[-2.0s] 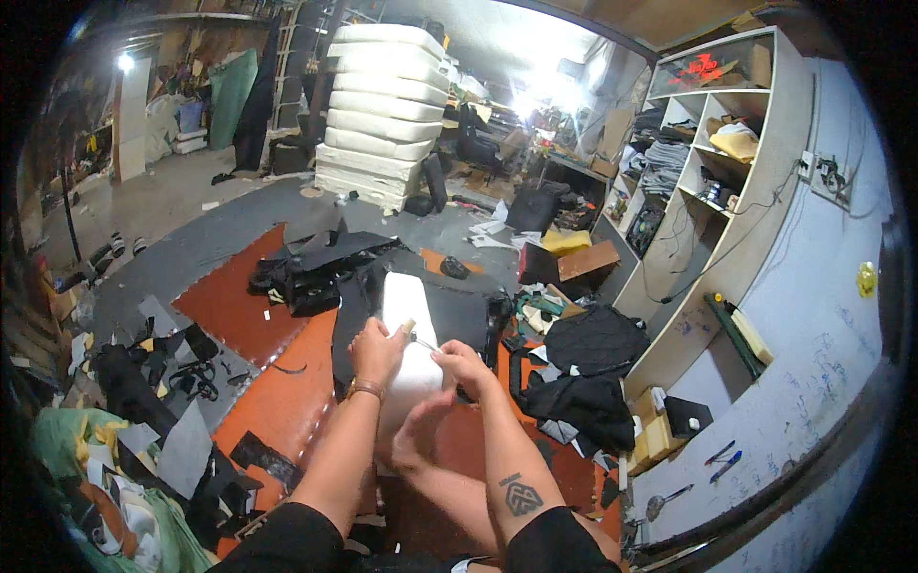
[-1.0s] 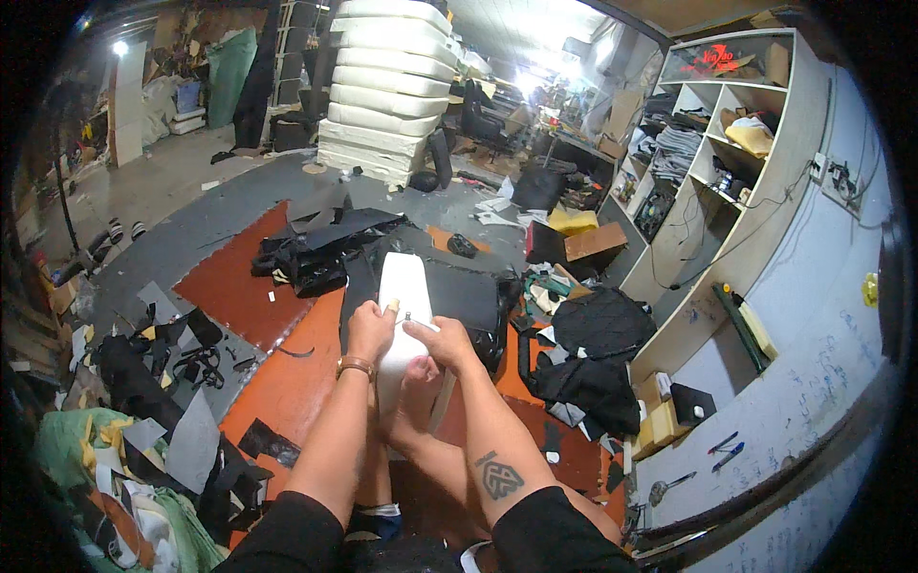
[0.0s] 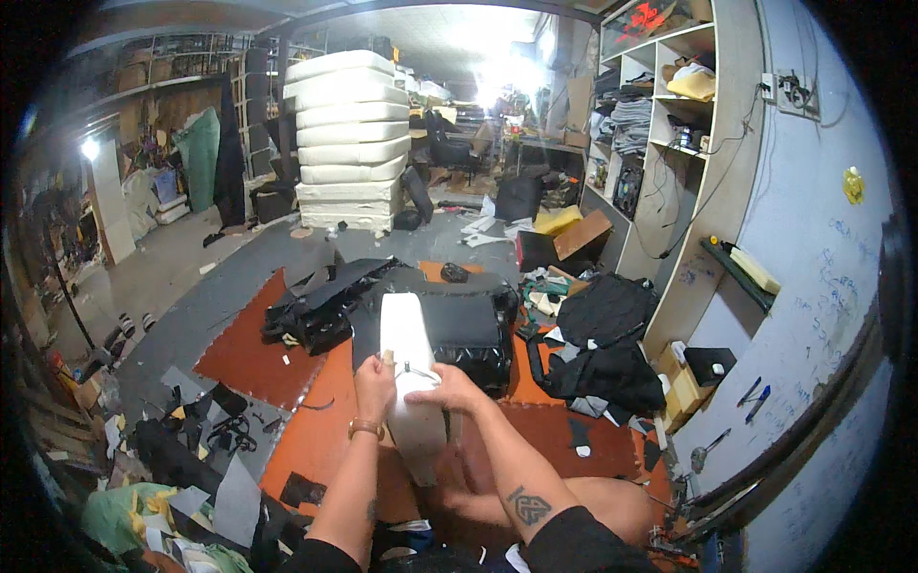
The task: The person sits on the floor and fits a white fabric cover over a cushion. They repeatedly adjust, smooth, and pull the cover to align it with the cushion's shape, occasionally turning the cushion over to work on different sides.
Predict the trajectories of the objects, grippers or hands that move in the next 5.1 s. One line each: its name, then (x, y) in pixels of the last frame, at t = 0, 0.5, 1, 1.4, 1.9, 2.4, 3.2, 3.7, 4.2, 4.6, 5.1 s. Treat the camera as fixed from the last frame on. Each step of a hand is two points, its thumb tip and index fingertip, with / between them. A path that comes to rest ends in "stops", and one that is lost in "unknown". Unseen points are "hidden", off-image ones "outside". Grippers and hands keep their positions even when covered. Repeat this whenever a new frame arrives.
cushion with white cover: (410, 372) (416, 379) (366, 409) (341, 430) (341, 445) (330, 417) (339, 410) (393, 364) (367, 368) (380, 363) (393, 356)
left hand: (388, 355)/(382, 376) (371, 358)/(366, 367) (280, 404)/(284, 425) (234, 444)/(251, 463) (240, 470)/(247, 475) (241, 478)/(252, 475) (232, 474)/(251, 465) (324, 442)/(340, 439) (334, 395)/(334, 400) (358, 372)/(355, 373) (373, 366)/(374, 378)
right hand: (406, 399)/(420, 379) (386, 404)/(407, 390) (290, 489)/(302, 465) (269, 521)/(259, 511) (444, 429)/(431, 437) (439, 392)/(422, 394) (440, 371)/(433, 385) (442, 326)/(436, 315) (400, 387)/(398, 379) (406, 380)/(413, 376) (395, 392)/(429, 351)

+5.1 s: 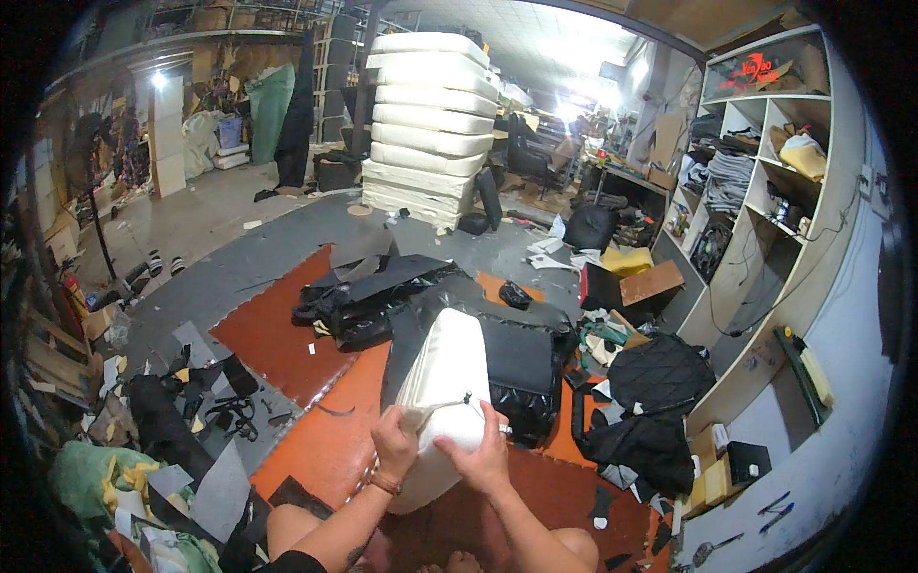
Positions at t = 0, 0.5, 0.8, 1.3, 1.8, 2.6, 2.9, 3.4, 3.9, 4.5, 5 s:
cushion with white cover: (442, 398) (439, 401) (434, 403) (413, 421) (429, 442) (374, 414) (374, 411) (362, 417) (368, 450) (355, 444) (340, 440)
left hand: (415, 406)/(412, 415) (421, 385)/(423, 408) (419, 406)/(417, 431) (389, 399)/(395, 424) (442, 417)/(441, 442) (399, 471)/(361, 487) (401, 473)/(362, 486) (396, 483)/(364, 493) outside/(372, 560) (385, 553)/(359, 544) (367, 538)/(340, 531)
right hand: (434, 443)/(485, 402) (464, 436)/(489, 385) (464, 440)/(496, 405) (439, 444)/(452, 427) (464, 504)/(501, 457) (409, 508)/(425, 478) (409, 506)/(419, 474) (418, 512)/(411, 473) (431, 570)/(434, 534) (412, 549)/(422, 518) (388, 538)/(405, 508)

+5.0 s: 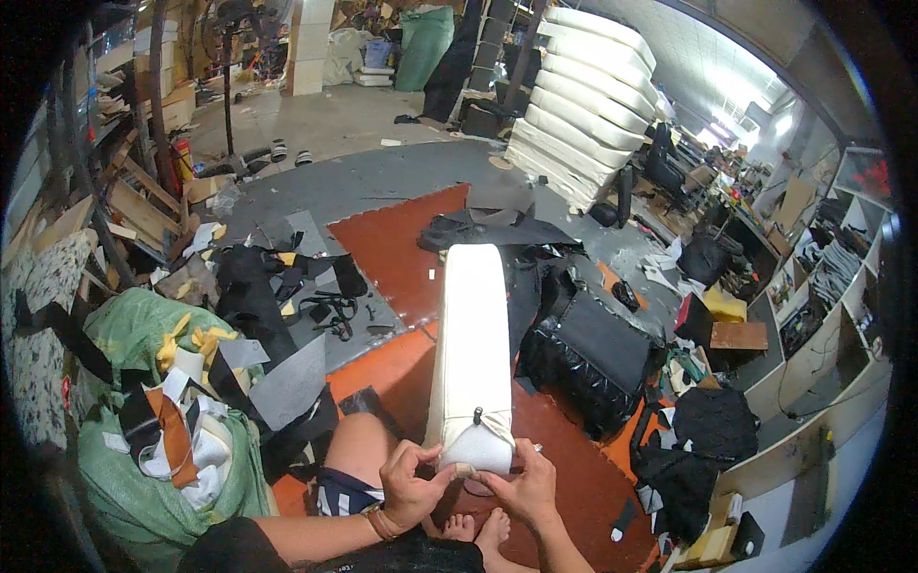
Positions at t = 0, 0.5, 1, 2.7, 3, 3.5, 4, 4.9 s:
cushion with white cover: (473, 365) (481, 372) (506, 417) (503, 472) (500, 471) (501, 470) (536, 443) (535, 454)
left hand: (458, 468)/(437, 454) (474, 487)/(462, 477) (465, 522)/(474, 505) (513, 421)/(505, 407) (520, 418)/(507, 405) (524, 408)/(503, 402) (555, 382)/(546, 371) (552, 345)/(541, 340)
right hand: (475, 473)/(502, 449) (492, 491)/(529, 431) (576, 526)/(606, 472) (548, 437)/(551, 432) (548, 430)/(550, 431) (548, 424)/(550, 430) (597, 400)/(598, 400) (609, 432)/(612, 425)

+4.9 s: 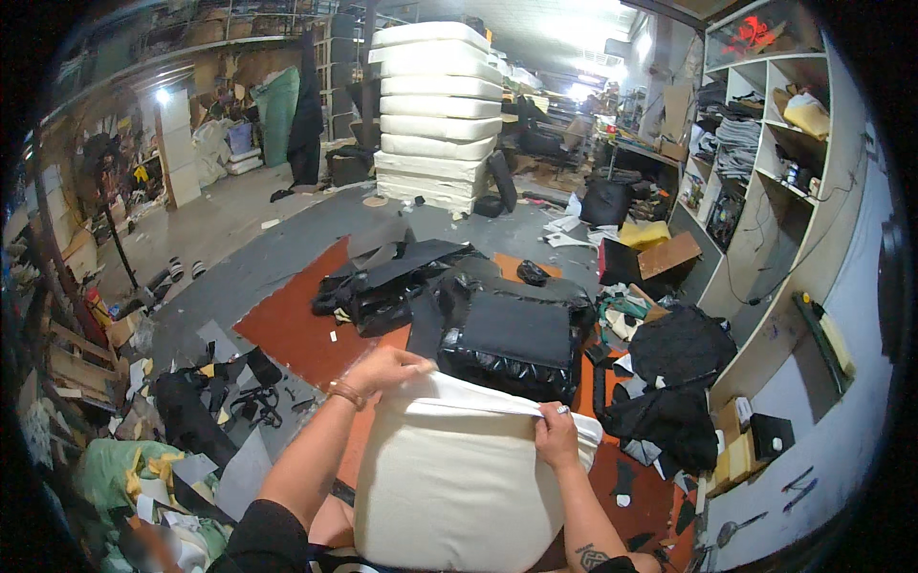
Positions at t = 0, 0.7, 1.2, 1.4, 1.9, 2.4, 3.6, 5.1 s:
cushion with white cover: (466, 470) (450, 480) (432, 465) (430, 463) (428, 463) (431, 460) (460, 483) (468, 438)
left hand: (428, 365)/(421, 362) (385, 420)/(393, 422) (398, 420)/(396, 419) (400, 420)/(397, 420) (400, 414)/(404, 415) (401, 416)/(401, 416) (393, 424)/(388, 420) (318, 447)/(356, 433)
right hand: (540, 419)/(539, 411) (437, 428)/(442, 416) (409, 423)/(424, 414) (406, 421)/(423, 414) (411, 420)/(421, 413) (414, 414)/(412, 406) (478, 417)/(480, 417) (531, 383)/(534, 378)

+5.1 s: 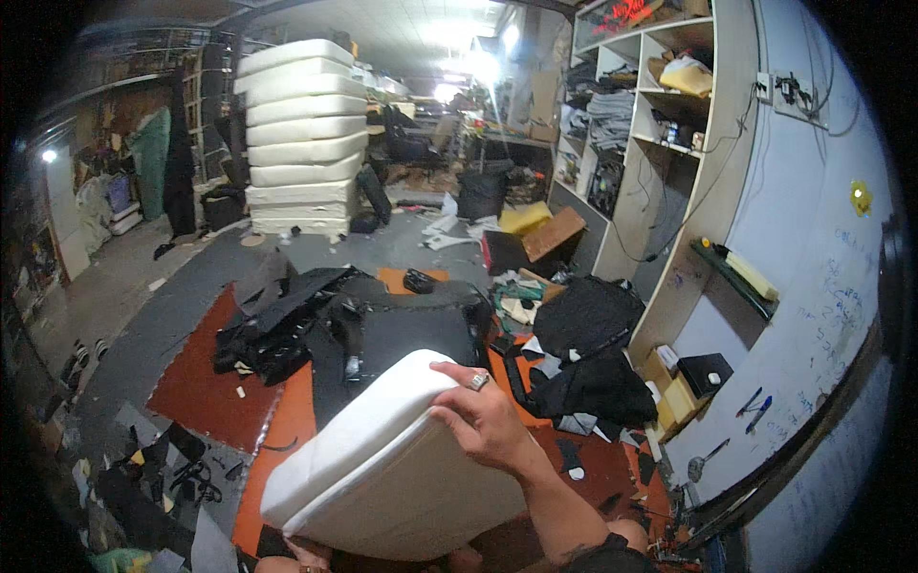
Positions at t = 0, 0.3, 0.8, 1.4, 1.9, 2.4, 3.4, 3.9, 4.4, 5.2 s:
cushion with white cover: (402, 466) (388, 478) (370, 500) (364, 496) (371, 498) (371, 500) (382, 500) (384, 496) (388, 491) (393, 482)
left hand: (264, 514)/(294, 489) (245, 428)/(276, 432) (298, 468)/(277, 465) (252, 514)/(241, 522) (278, 566)/outside (300, 429)/(294, 427) (451, 464)/(441, 456) (448, 464)/(444, 457) (446, 459)/(445, 456) (446, 467)/(452, 458)
right hand: (441, 405)/(442, 399) (484, 398)/(485, 399) (446, 458)/(454, 451) (442, 494)/(468, 487) (474, 534)/(476, 532) (456, 458)/(463, 452) (460, 469)/(461, 461) (459, 467)/(462, 462) (453, 474)/(461, 462) (460, 470)/(459, 461)

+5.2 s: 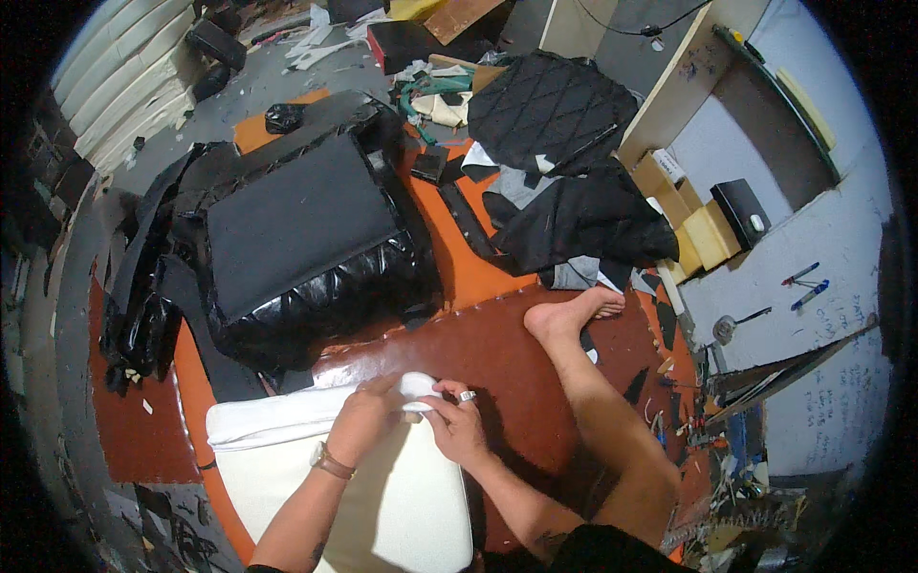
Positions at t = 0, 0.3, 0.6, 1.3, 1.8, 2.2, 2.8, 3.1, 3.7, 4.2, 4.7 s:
cushion with white cover: (347, 478) (348, 476) (349, 475) (348, 479) (352, 495) (352, 495) (352, 489) (349, 485) (325, 523) outside outside
left hand: (407, 417)/(409, 397) (403, 411)/(400, 398) (409, 407)/(403, 393) (402, 405)/(381, 386) (388, 524)/(360, 496) (374, 535)/(338, 509) (388, 552)/(374, 541) (294, 564)/(289, 558) (266, 550)/(281, 538) outside outside/(214, 572)
right hand: (427, 410)/(421, 397) (425, 408)/(419, 393) (423, 405)/(417, 394) (418, 393)/(423, 368) (459, 410)/(467, 398) (450, 440)/(448, 439) (419, 496)/(433, 500) (441, 518)/(449, 525) (478, 511)/(491, 515) (505, 486)/(499, 442) (402, 490)/(382, 465)

